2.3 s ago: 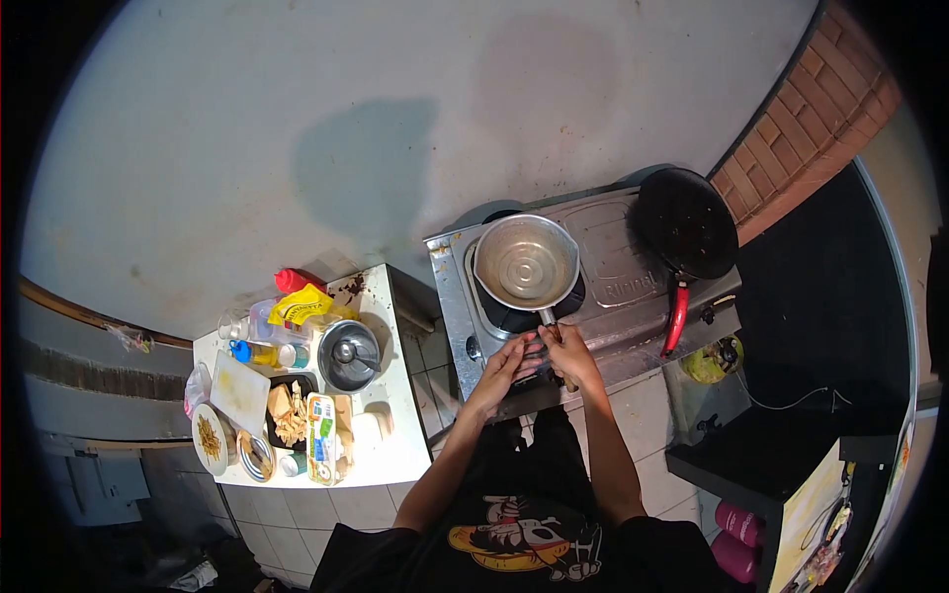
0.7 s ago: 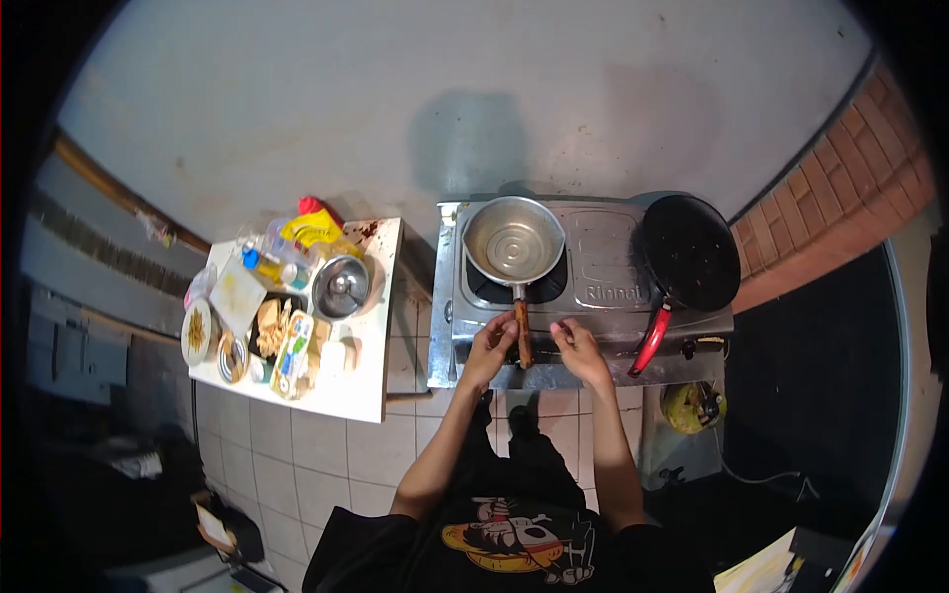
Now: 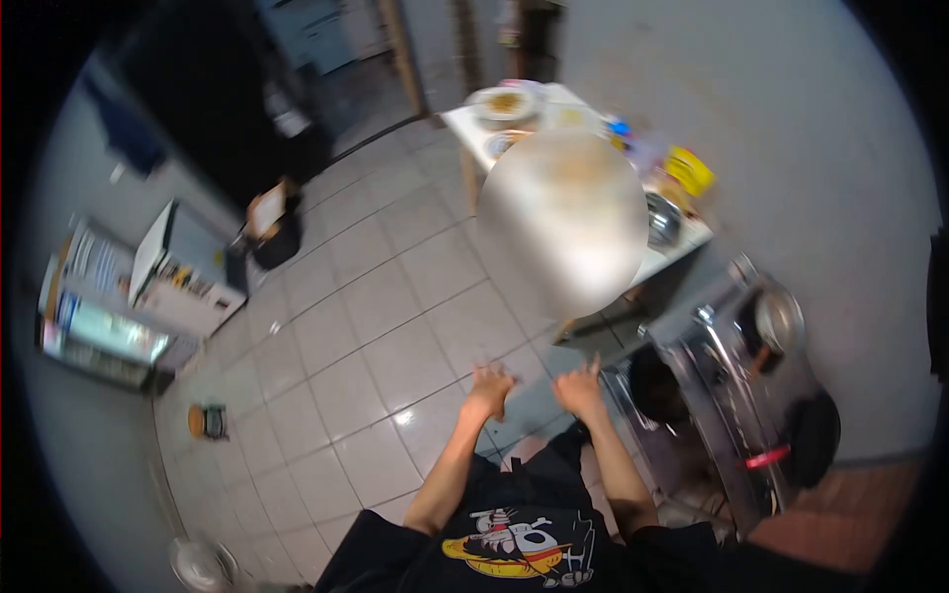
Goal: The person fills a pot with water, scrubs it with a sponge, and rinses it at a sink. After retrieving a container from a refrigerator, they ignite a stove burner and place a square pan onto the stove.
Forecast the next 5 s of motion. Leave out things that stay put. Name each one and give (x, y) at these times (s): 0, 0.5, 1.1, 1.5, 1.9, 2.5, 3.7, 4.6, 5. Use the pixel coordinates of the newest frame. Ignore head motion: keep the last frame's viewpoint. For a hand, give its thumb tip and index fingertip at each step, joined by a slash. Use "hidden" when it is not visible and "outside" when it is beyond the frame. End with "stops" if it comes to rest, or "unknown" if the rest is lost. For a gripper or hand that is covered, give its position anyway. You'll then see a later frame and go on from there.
black-framed glass refrigerator door: hidden (89, 356) (89, 356) (89, 356) (89, 356) (89, 356) (81, 324) (79, 348) (89, 356)
left hand: (518, 369)/(520, 346) (187, 430)/(192, 408) (160, 433)/(154, 428) (133, 449)/(126, 444) (123, 460)/(118, 457) (97, 457)/(97, 454) (80, 366)/(81, 364) (82, 399)/(82, 396) (103, 409)/(106, 409)
right hand: (554, 377)/(548, 377) (220, 389)/(221, 385) (167, 411)/(161, 412) (141, 430)/(137, 429) (128, 442)/(127, 441) (96, 431)/(96, 433) (97, 392)/(96, 388) (95, 404)/(93, 395) (99, 409)/(101, 408)

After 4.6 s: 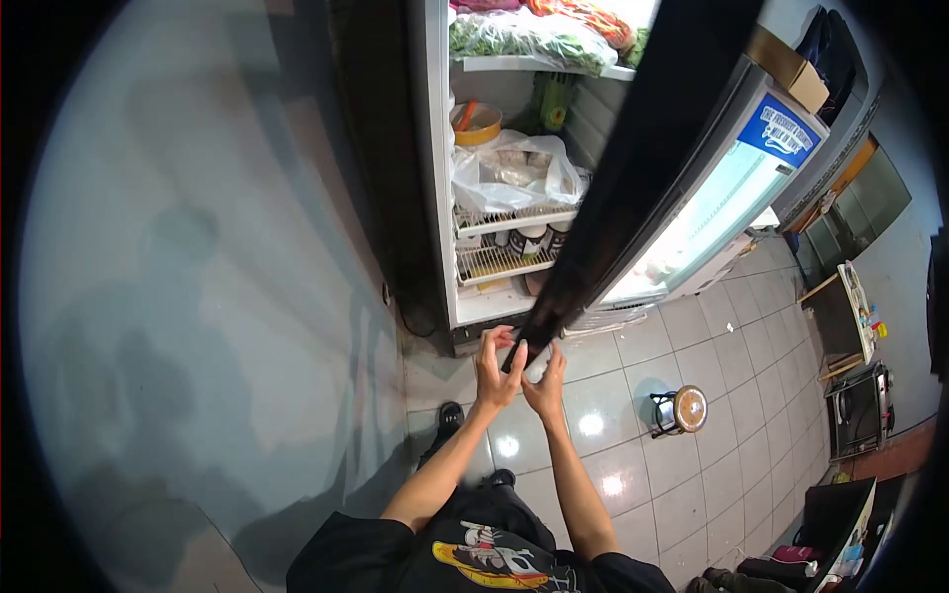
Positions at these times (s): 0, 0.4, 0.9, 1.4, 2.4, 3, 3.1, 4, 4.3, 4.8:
black-framed glass refrigerator door: (630, 185) (710, 252) (689, 293) (664, 324) (663, 320) (657, 314) (657, 314) (657, 314) (657, 314) (728, 245)
square black container of beige mixture: (537, 282) (537, 282) (537, 282) (537, 282) (534, 288) (535, 297) (539, 302) (611, 374) (630, 410) (642, 439)
left hand: (524, 342)/(509, 326) (534, 385)/(533, 384) (538, 326)/(539, 328) (538, 295)/(526, 297) (530, 297)/(521, 292) (527, 310)/(514, 307) (530, 313)/(518, 310) (578, 366)/(583, 370) (607, 393)/(620, 393) (612, 427)/(623, 418)
right hand: (516, 367)/(555, 339) (610, 389)/(633, 386) (677, 384)/(686, 394) (679, 389)/(686, 392) (685, 371)/(694, 375) (571, 329)/(569, 330) (564, 316)/(562, 320) (639, 370)/(623, 375) (663, 405)/(641, 407) (772, 344)/(788, 344)

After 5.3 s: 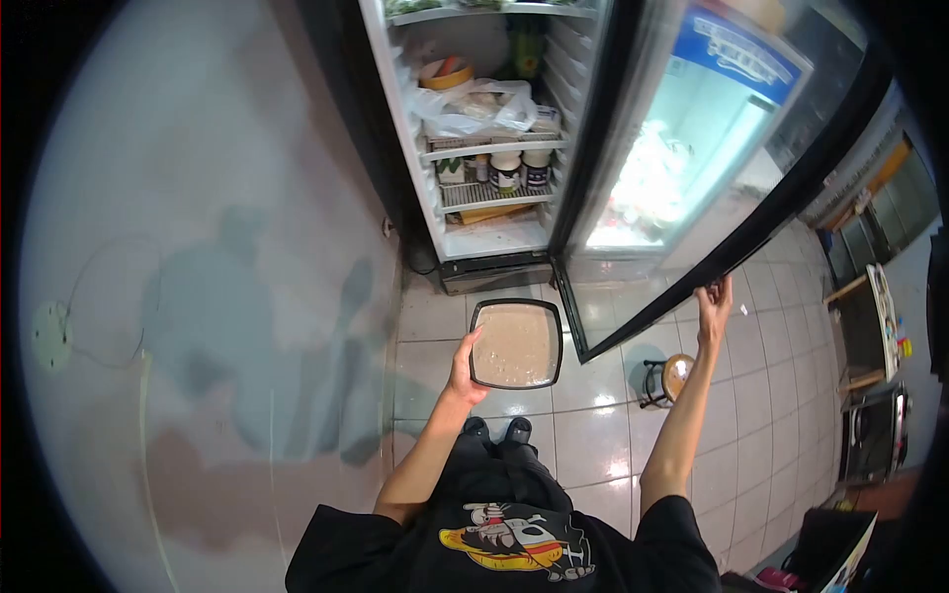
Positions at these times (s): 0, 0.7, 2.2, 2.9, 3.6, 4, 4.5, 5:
black-framed glass refrigerator door: (690, 163) (533, 84) (486, 54) hidden hidden hidden hidden hidden
square black container of beige mixture: (516, 344) (403, 305) (553, 203) (767, 236) (848, 289) (877, 330) (895, 367) (905, 384)
left hand: (475, 327)/(497, 321) (370, 303)/(390, 290) (522, 188)/(541, 193) (756, 215)/(762, 228) (847, 272)/(847, 283) (879, 314)/(876, 325) (897, 354)/(892, 363) (907, 372)/(902, 379)
right hand: (699, 282)/(709, 268) (455, 224)/(483, 231) (595, 203)/(584, 207) (786, 251)/(781, 254) (855, 305)/(850, 310) (882, 344)/(877, 348) (899, 378)/(895, 382) (908, 395)/(905, 396)

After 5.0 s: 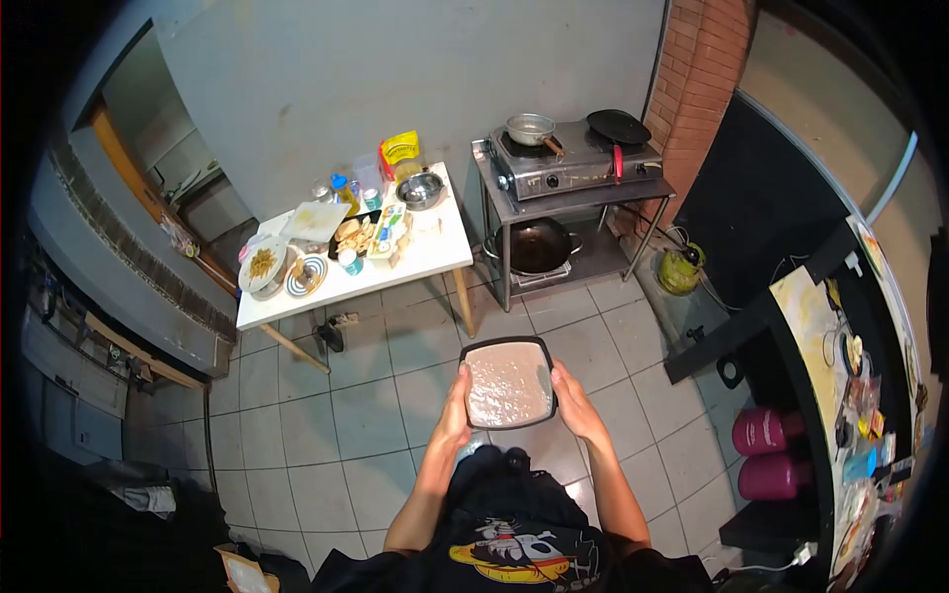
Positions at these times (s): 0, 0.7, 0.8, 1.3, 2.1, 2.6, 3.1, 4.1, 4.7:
square black container of beige mixture: (507, 382) (516, 216) (515, 207) (528, 201) (524, 241) (527, 249) (531, 248) (535, 248) (540, 240)
left hand: (460, 363)/(480, 358) (480, 204)/(492, 213) (480, 196)/(490, 205) (498, 196)/(506, 204) (496, 243)/(500, 250) (500, 254)/(507, 256) (503, 253)/(511, 256) (507, 253)/(514, 255) (511, 245)/(521, 245)
right hand: (556, 366)/(546, 354) (558, 186)/(561, 186) (554, 185)/(558, 186) (551, 187)/(551, 192) (555, 189)/(555, 187) (559, 186)/(554, 182) (553, 185)/(556, 183) (555, 186)/(557, 183) (560, 198)/(565, 208)

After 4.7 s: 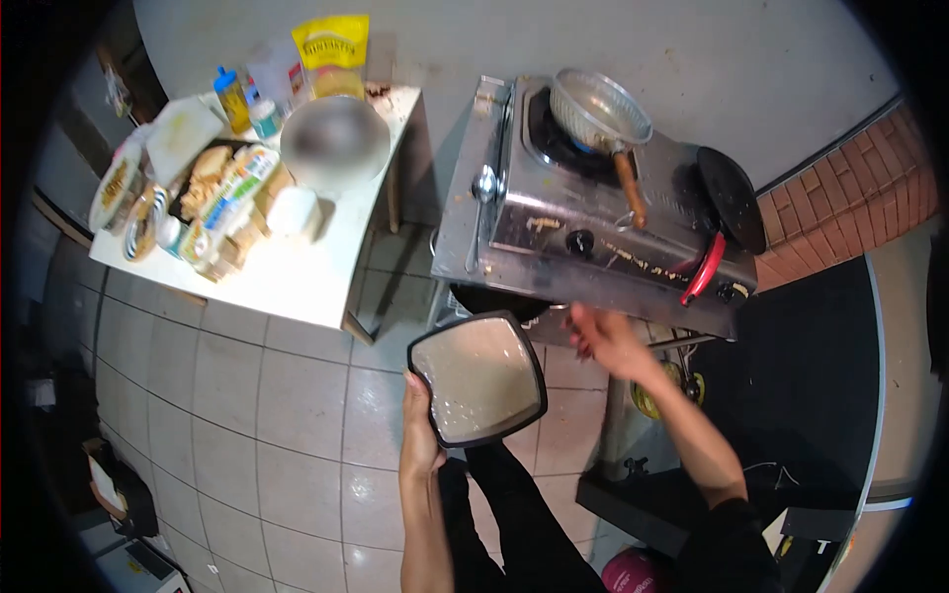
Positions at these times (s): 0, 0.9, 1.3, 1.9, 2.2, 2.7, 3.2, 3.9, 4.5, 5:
square black container of beige mixture: (477, 378) (632, 235) (657, 114) (618, 93) (609, 99) (605, 101) stops
left hand: (406, 371)/(439, 358) (582, 151)/(540, 198) (620, 62)/(590, 93) (588, 56)/(575, 65) (575, 71)/(567, 74) (567, 75)/(562, 77) stops
right hand: (575, 307)/(574, 321) (694, 237)/(670, 230) (700, 120)/(692, 133) (651, 109)/(648, 115) (644, 112)/(642, 118) (642, 110)/(639, 117) (639, 112)/(638, 122) stops

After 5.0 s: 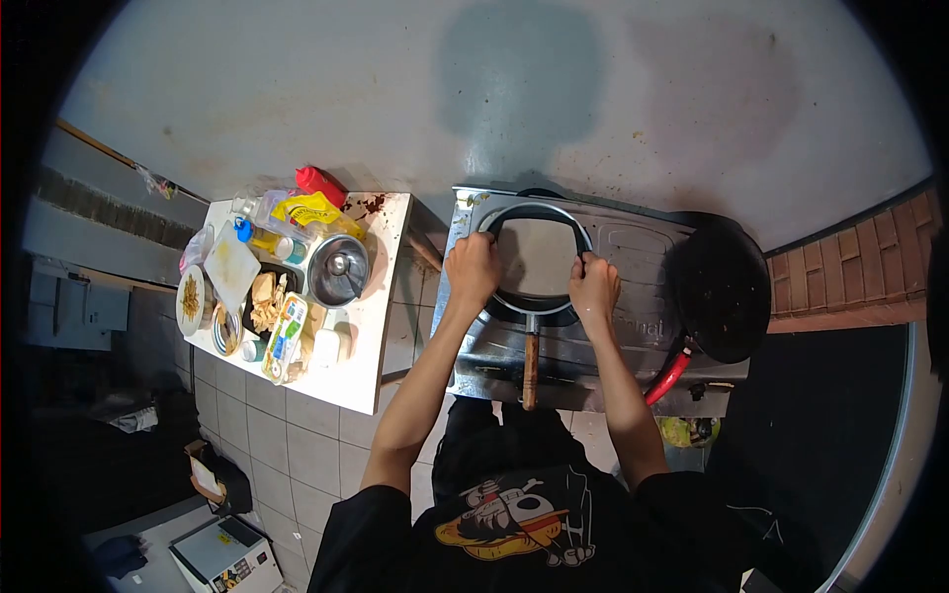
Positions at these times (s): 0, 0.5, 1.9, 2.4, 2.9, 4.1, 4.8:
left hand: (493, 242)/(490, 236) (493, 241)/(487, 236) (492, 244)/(489, 237) (493, 245)/(488, 238) (493, 244)/(487, 239) (484, 238)/(479, 235) (420, 266)/(416, 254)
right hand: (579, 257)/(582, 264) (577, 257)/(581, 261) (578, 258)/(582, 260) (577, 257)/(583, 263) (578, 257)/(584, 261) (582, 256)/(589, 255) (620, 262)/(622, 261)

